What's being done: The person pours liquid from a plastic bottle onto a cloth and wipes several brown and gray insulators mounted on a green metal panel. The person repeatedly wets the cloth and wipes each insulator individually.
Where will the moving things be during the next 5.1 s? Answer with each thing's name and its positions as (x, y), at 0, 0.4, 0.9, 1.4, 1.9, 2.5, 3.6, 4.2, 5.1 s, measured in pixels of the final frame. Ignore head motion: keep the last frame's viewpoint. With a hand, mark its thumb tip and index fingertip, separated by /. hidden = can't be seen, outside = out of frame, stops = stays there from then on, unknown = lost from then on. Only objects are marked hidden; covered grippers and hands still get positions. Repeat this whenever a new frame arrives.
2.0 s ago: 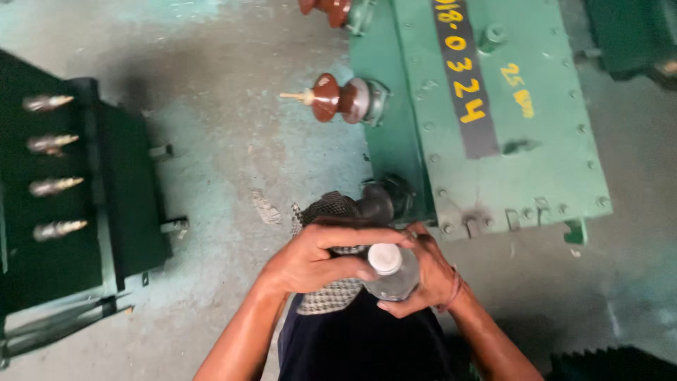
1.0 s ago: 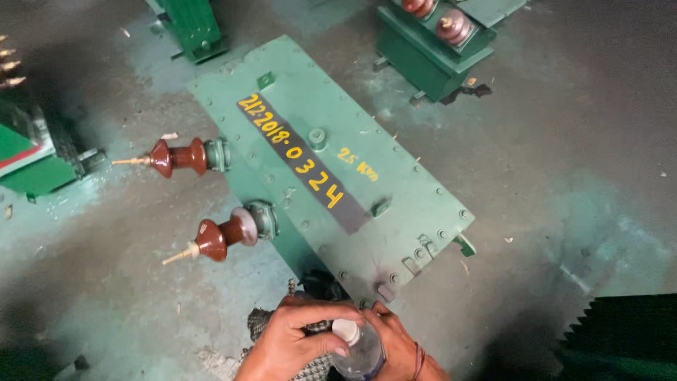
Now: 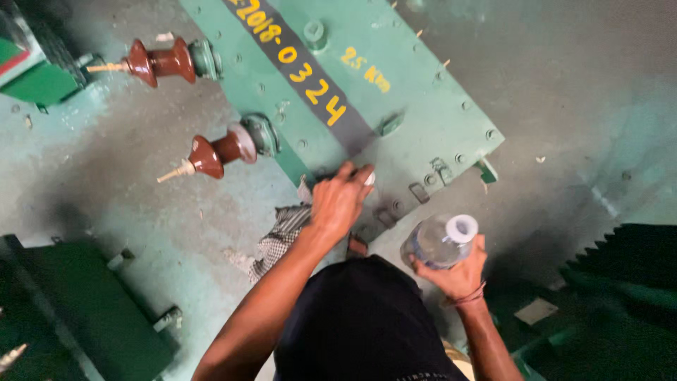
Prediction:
clear plastic bottle with blue label: (439, 242) (466, 251) (351, 261) (284, 300) (265, 326) (236, 305) (245, 299) (226, 315) (471, 263)
white bottle cap: (368, 178) (389, 168) (389, 168) (389, 168) (389, 168) (389, 168) (389, 168) (389, 168) (388, 175)
black and white checkered cloth: (280, 238) (280, 238) (282, 232) (204, 297) (239, 288) (202, 308) (228, 272) (165, 267) (285, 242)
left hand: (370, 187)/(370, 166) (376, 177)/(376, 146) (264, 231)/(263, 221) (213, 309)/(204, 285) (207, 297)/(205, 271) (143, 305)/(134, 281) (173, 274)/(175, 255) (95, 298)/(104, 277) (391, 188)/(384, 171)
right hand: (414, 261)/(435, 230) (439, 264)/(481, 239) (363, 278)/(372, 224) (309, 310)/(307, 256) (286, 335)/(297, 270) (261, 317)/(261, 256) (253, 312)/(267, 247) (252, 324)/(248, 272) (446, 275)/(487, 244)

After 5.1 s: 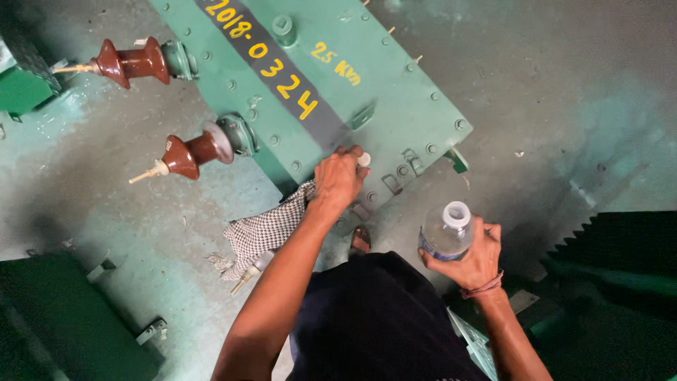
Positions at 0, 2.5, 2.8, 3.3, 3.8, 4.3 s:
clear plastic bottle with blue label: (445, 235) (322, 226) (446, 94) (425, 71) (430, 95) (430, 95)
white bottle cap: (363, 160) (284, 209) (467, 64) hidden hidden hidden
black and white checkered cloth: (264, 233) hidden (237, 245) (167, 278) (87, 263) (245, 197)
right hand: (424, 252)/(460, 219) (358, 255)/(367, 217) (412, 121)/(454, 73) (419, 106)/(460, 56) (372, 194)/(392, 162) (330, 183)/(337, 151)

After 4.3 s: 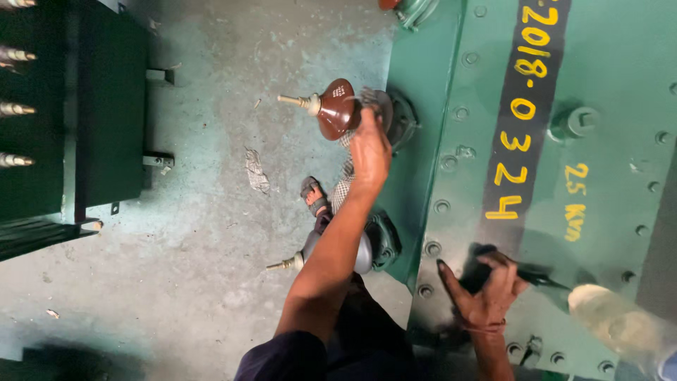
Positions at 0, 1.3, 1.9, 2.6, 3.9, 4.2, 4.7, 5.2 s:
black and white checkered cloth: (347, 169) (349, 160) (363, 167) (353, 181) (360, 146) (351, 159) (359, 159) (357, 177)
left hand: (379, 127)/(373, 113) (395, 148)/(394, 116) (407, 161)/(398, 135) (363, 160)/(362, 152) (399, 125)/(399, 106) (403, 144)/(410, 129) (391, 156)/(396, 128) (393, 169)/(394, 139)
right hand: (443, 269)/(482, 258) (451, 301)/(486, 299) (460, 302)/(496, 298) (473, 311)/(506, 305) (454, 301)/(485, 297) (453, 305)/(486, 302) (458, 305)/(489, 300) (467, 298)/(498, 292)

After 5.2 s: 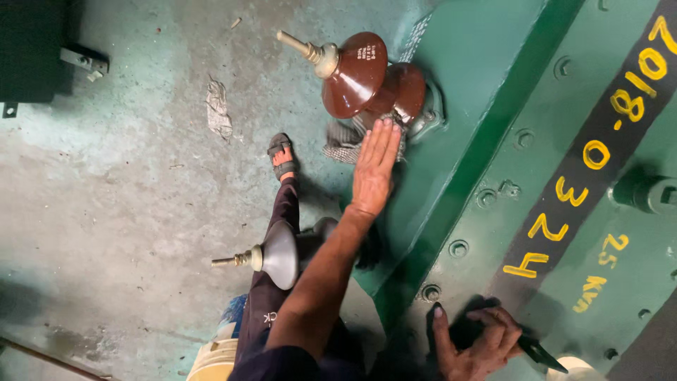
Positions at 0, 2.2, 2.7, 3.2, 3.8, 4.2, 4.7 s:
black and white checkered cloth: (349, 145) (364, 72) (384, 61) (371, 109) (357, 163) (327, 151) (343, 142)
left hand: (394, 147)/(409, 112) (398, 133)/(411, 137) (389, 112)/(404, 89) (357, 122)/(360, 122) (404, 134)/(420, 105) (369, 154)/(377, 124) (399, 138)/(405, 133)

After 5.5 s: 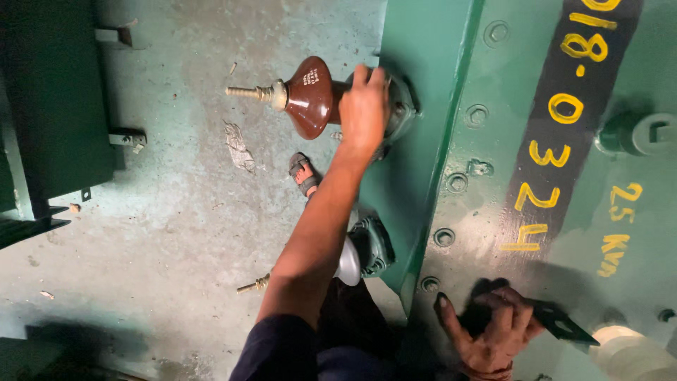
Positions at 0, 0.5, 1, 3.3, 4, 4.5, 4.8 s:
black and white checkered cloth: (379, 148) (340, 150) (324, 164) (344, 175) (368, 191) (376, 179) (354, 112)
left hand: (383, 77)/(380, 75) (329, 149)/(327, 153) (378, 134)/(373, 133) (336, 154)/(338, 153) (351, 182)/(372, 179) (292, 227)/(319, 223) (303, 177)/(326, 170)
right hand: (445, 299)/(480, 295) (450, 301)/(487, 298) (462, 308)/(498, 308) unknown

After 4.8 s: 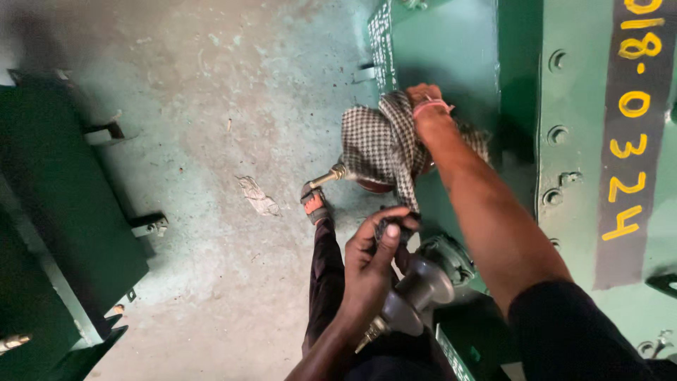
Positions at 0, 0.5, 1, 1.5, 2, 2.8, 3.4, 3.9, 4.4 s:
black and white checkered cloth: (386, 143) (394, 199) (301, 365) outside outside (423, 263) (400, 202) (424, 229) (414, 241)
left hand: (394, 231)/(405, 215) (396, 290)/(406, 272) outside outside outside (440, 165)/(417, 132) (425, 118)/(391, 94) (412, 147)/(378, 139) (435, 175)/(429, 140)
right hand: (409, 93)/(432, 84) (368, 211)/(385, 195) (319, 339)/(314, 294) outside/(349, 380) outside (434, 223)/(419, 215) (444, 202)/(418, 205) (445, 227)/(424, 225) (455, 248)/(445, 244)

